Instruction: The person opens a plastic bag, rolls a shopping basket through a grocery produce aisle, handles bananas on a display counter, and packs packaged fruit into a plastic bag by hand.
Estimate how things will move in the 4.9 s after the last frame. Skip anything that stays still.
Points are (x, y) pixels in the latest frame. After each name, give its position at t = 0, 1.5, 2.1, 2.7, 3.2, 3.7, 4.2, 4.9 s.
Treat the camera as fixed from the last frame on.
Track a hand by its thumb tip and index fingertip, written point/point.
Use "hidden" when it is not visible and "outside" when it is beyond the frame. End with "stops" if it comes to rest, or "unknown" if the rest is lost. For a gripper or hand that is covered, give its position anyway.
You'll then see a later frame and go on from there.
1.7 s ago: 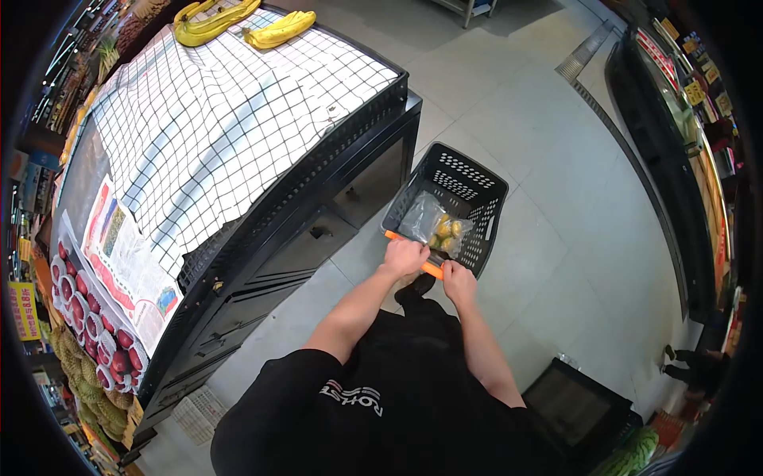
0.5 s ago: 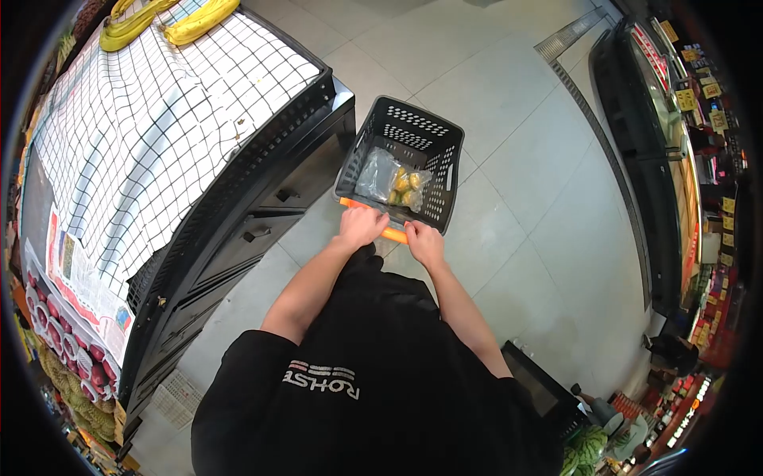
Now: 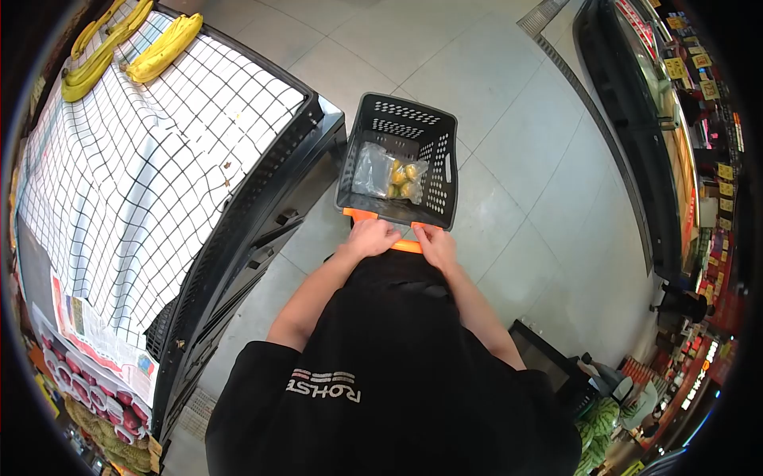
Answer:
black shopping basket with orange handle: (398, 164) (397, 96) (379, 65) (350, 41) (332, 29) (313, 20) (293, 15) (260, 14)
left hand: (398, 233)/(384, 237) (429, 134)/(420, 141) (412, 78)/(406, 89) (387, 38)/(383, 49) (364, 17)/(362, 27) outside/(336, 6) outside outside
right hand: (415, 228)/(419, 233) (451, 120)/(451, 122) (432, 64)/(433, 69) (398, 23)/(403, 28) (374, 4)/(379, 8) outside outside outside

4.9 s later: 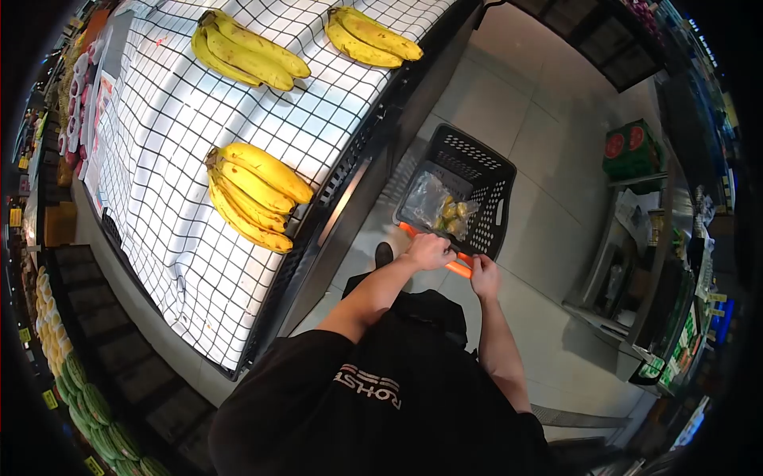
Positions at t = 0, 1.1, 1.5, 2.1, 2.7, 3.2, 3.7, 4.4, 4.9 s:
black shopping basket with orange handle: (455, 196) (463, 166) (465, 159) (469, 146) stops
wide bunch of ripe yellow bananas: (256, 194) (256, 194) (256, 194) (256, 194) (255, 192) (238, 208) (225, 263) (211, 322) (212, 322)
left hand: (452, 254)/(440, 253) (480, 190)/(471, 194) (459, 190)/(454, 187) (235, 240)/(235, 235) (245, 212)/(222, 211) (229, 230)/(213, 217) (202, 282)/(197, 268) (194, 340)/(192, 329) (193, 337)/(191, 329)
right hand: (476, 255)/(474, 258) (502, 194)/(500, 198) (501, 186)/(499, 190) (346, 170)/(340, 166) (260, 179)/(274, 165) (239, 199)/(236, 164) (224, 252)/(218, 226) (205, 321)/(195, 296) (207, 323)/(193, 296)

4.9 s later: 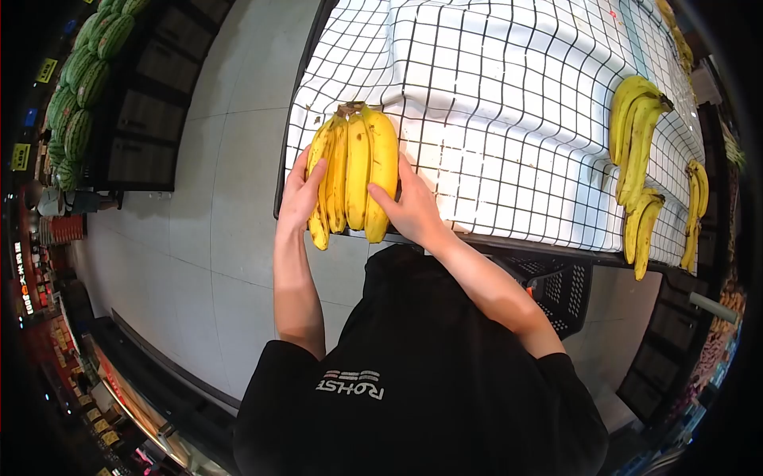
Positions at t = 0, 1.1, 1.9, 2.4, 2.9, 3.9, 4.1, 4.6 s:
bunch of long greenish-yellow bananas: (635, 133) (635, 133) (635, 133) (635, 133) (635, 133) (634, 131) (626, 140) (578, 164)
left hand: (324, 160)/(323, 145) (327, 156)/(321, 138) (319, 157)/(306, 140) (463, 169)/(466, 149) (598, 144)/(591, 131) (624, 119)/(607, 90) (618, 126)/(597, 99) (573, 159)/(545, 125)
right hand: (373, 188)/(390, 149) (378, 188)/(392, 156) (409, 189)/(408, 169) (484, 204)/(476, 186) (677, 186)/(669, 174) (648, 126)/(651, 112) (647, 132)/(644, 118) (608, 151)/(595, 132)

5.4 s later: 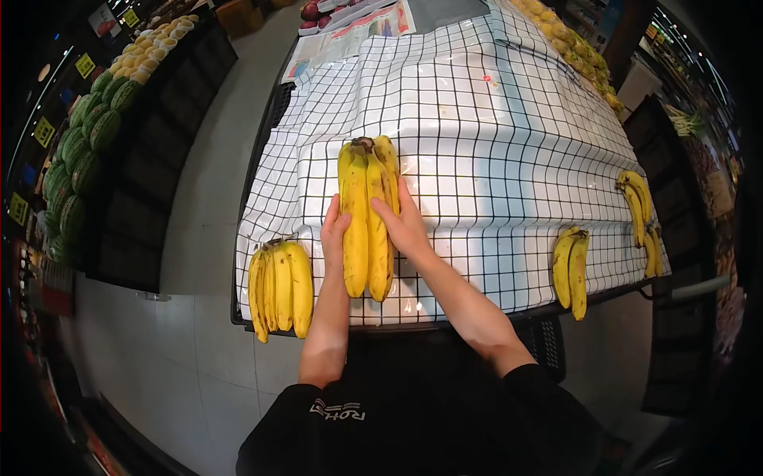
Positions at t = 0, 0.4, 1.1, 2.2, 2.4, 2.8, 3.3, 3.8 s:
bunch of long greenish-yellow bananas: (368, 212) (355, 196) stops
small bunch of spotted yellow bananas: (571, 268) (571, 268) (571, 268) (571, 268) (571, 268) (571, 267) (573, 268) (556, 269)
left hand: (346, 214)/(342, 194) (333, 196)/(332, 178) (342, 192)/(331, 172) (338, 282)/(346, 265) (400, 281)/(398, 270) (527, 273)/(521, 263) (566, 247)/(566, 249) (554, 266)/(539, 237)
right hand: (376, 200)/(395, 174) (360, 185)/(381, 163) (361, 181)/(390, 159) (472, 255)/(469, 244) (566, 257)/(565, 249) (574, 260)/(589, 249) (577, 261)/(581, 248) (568, 259)/(557, 246)

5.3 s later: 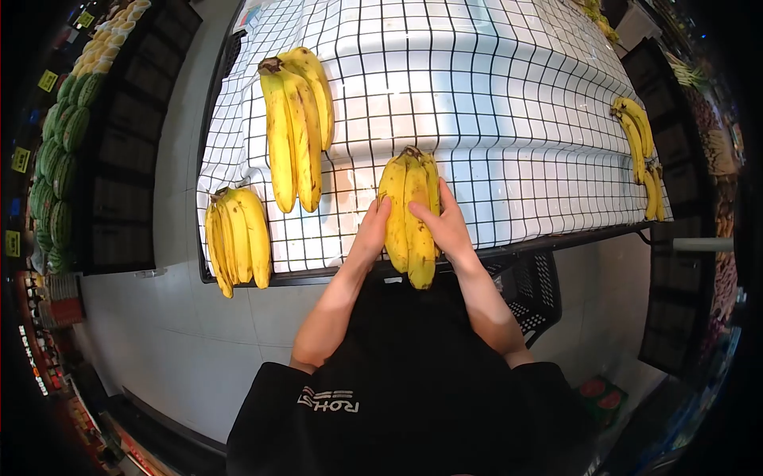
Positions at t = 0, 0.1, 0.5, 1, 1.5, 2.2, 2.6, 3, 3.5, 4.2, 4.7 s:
black shopping basket with orange handle: (522, 295) (522, 295) (522, 295) (522, 295) (522, 295) (522, 295) (522, 295) (522, 295) (522, 295) (526, 320) (529, 322)
small bunch of spotted yellow bananas: (409, 212) (407, 210) (403, 211) (401, 210) (401, 211) (401, 210) (402, 207) (402, 206) (403, 196) stops
left hand: (386, 198)/(397, 195) (385, 196)/(395, 194) (387, 197)/(376, 206) (383, 191)/(371, 209) (371, 198)/(367, 212) (372, 202)/(370, 209) (372, 202)/(375, 203) (373, 203)/(374, 197) (369, 201)/(374, 199) (477, 319)/(478, 310) (511, 364)/(500, 356)
right hand: (412, 204)/(424, 177) (410, 203)/(424, 174) (401, 202)/(430, 169) (396, 197)/(434, 163) (422, 206)/(436, 183) (415, 216)/(435, 191) (417, 210)/(431, 190) (427, 211)/(447, 196) (477, 307)/(485, 298) (505, 361)/(495, 366) (512, 367)/(503, 367)

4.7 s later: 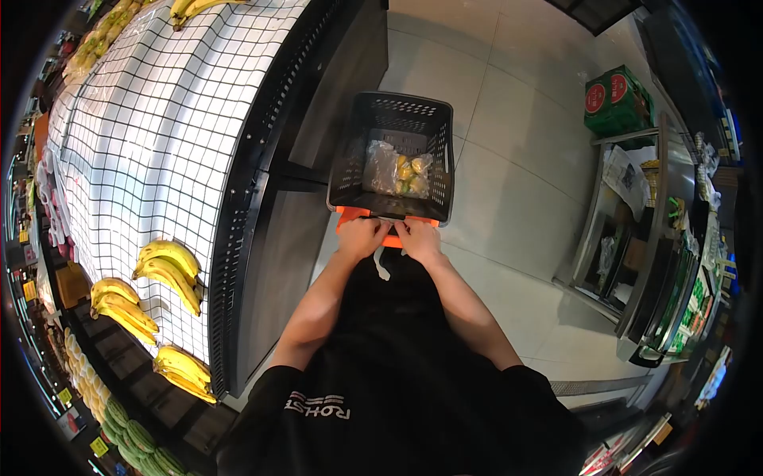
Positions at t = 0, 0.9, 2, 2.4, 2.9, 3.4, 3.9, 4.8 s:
black shopping basket with orange handle: (393, 161) (394, 128) (424, 85) (436, 65) (446, 43) (447, 17) (450, 9) outside
left hand: (388, 223)/(377, 229) (385, 180)/(376, 183) (404, 109)/(393, 113) (423, 74)/(409, 79) (434, 45)/(423, 50) (453, 23)/(441, 29) (454, 12)/(444, 18) outside
right hand: (399, 221)/(402, 228) (402, 178)/(404, 185) (424, 111)/(426, 122) unknown

